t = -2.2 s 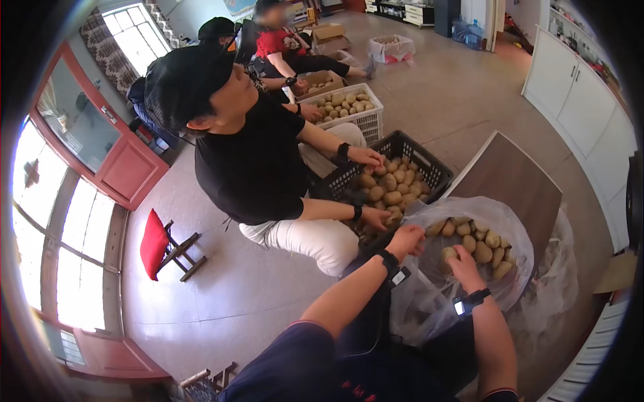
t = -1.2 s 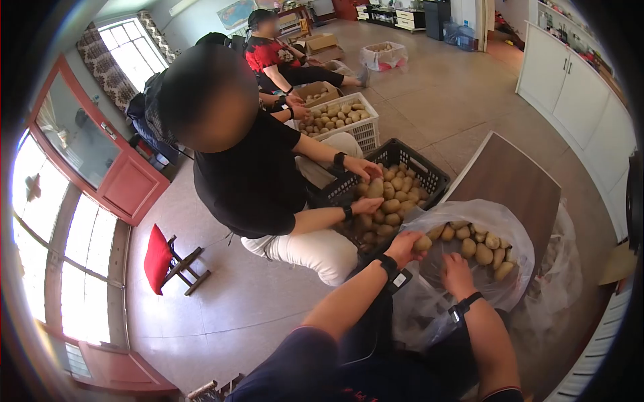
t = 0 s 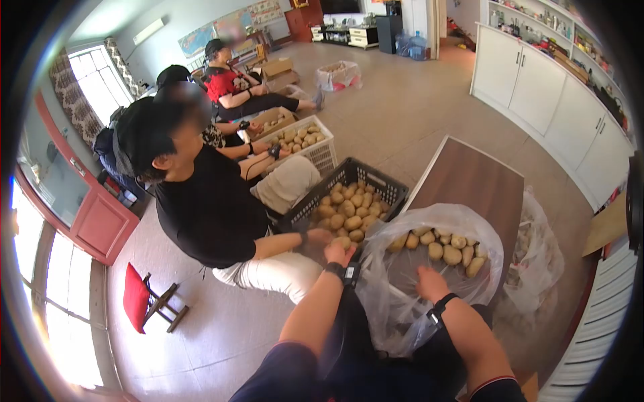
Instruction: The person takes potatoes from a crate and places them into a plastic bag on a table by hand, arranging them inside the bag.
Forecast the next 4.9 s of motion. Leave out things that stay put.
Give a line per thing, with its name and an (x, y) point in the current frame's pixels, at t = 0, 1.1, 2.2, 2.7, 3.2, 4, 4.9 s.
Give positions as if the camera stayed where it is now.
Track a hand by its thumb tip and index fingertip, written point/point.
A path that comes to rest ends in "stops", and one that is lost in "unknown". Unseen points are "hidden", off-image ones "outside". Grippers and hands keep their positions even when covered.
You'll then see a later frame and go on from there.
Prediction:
yellow-brown potato: hidden (405, 269) (355, 235) hidden hidden hidden hidden
yellow-brown potato: (452, 255) (452, 255) (452, 255) (452, 255) (449, 254) hidden (421, 271)
left hand: (348, 243)/(345, 236) (402, 256)/(403, 259) (363, 234)/(364, 232) (354, 241)/(347, 245) (358, 235)/(359, 235) (370, 239)/(372, 238) (394, 250)/(394, 250)
right hand: (420, 282)/(420, 272) (406, 270)/(409, 264) (410, 271)/(414, 263) (420, 274)/(423, 268) (450, 258)/(454, 249) (436, 280)/(438, 266) (423, 268)/(419, 264)

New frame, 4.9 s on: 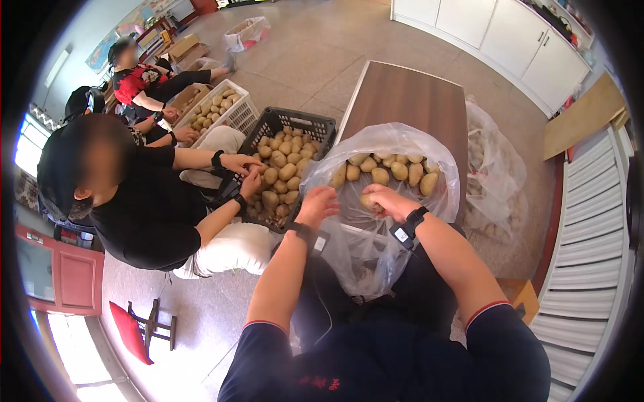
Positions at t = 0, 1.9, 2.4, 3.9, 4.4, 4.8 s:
yellow-brown potato: (380, 176) hidden (364, 203) (297, 191) stops
left hand: (331, 186)/(333, 186) (277, 184)/(283, 185) (331, 184)/(335, 188) (282, 180)/(295, 182) (281, 181)/(292, 182) (277, 180)/(289, 181)
right hand: (369, 198)/(365, 194) (380, 204)/(380, 194) (362, 190)/(361, 198) outside outside (482, 384)/(505, 374)

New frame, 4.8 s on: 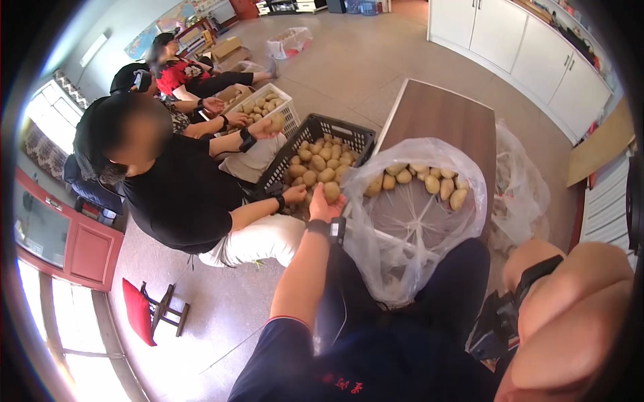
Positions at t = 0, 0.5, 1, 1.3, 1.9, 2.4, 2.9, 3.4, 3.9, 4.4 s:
yellow-brown potato: (331, 192) (329, 192) (329, 191) (329, 192) (321, 194) (313, 195) (314, 194) hidden hidden hidden
left hand: (319, 180)/(330, 182) (317, 178)/(327, 180) (317, 177)/(330, 181) (318, 178)/(328, 182) (311, 179)/(322, 183) (303, 184)/(309, 186) (307, 188)/(309, 189) (358, 178)/(363, 183) (359, 177)/(364, 182) (364, 180)/(366, 186)
right hand: (518, 338)/(538, 322) (509, 333)/(530, 314) (490, 339)/(512, 320) (494, 347)/(518, 326) (359, 287)/(366, 280) (408, 252)/(404, 246) (440, 194)/(444, 182) (444, 159)/(444, 157) (439, 155)/(441, 155) (433, 183)/(447, 171)

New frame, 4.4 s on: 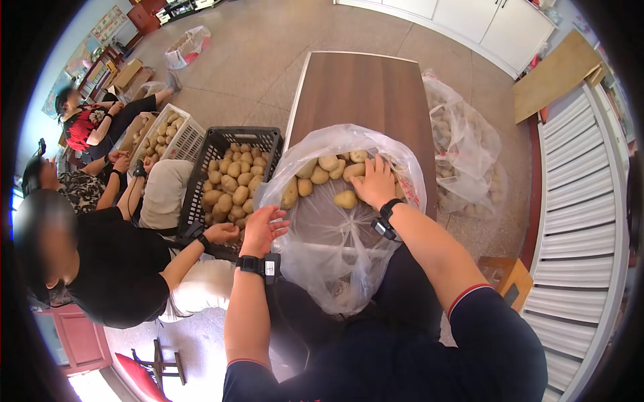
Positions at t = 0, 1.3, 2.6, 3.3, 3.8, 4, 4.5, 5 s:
yellow-brown potato: (345, 199) (345, 199) (345, 199) (335, 222) (328, 237) (319, 235) (285, 232) (246, 221)
long tapered potato: (370, 187) (370, 187) (369, 215) stops
oval potato: (354, 172) (356, 203) (356, 203) (356, 203) (356, 203) (356, 203) (356, 203) (350, 205)
left hand: (271, 204)/(277, 206) (270, 204)/(277, 206) (267, 213)/(271, 213) (264, 218)/(268, 217) (269, 217)/(273, 217) (276, 217)/(280, 218) (272, 214)/(284, 220) (232, 216)/(242, 213)
right hand: (357, 176)/(371, 155) (384, 164)/(388, 166) (360, 236)/(361, 216) (328, 236)/(318, 225) (327, 239)/(324, 224) (315, 226)/(314, 227) (298, 225)/(304, 228) (348, 226)/(342, 210)

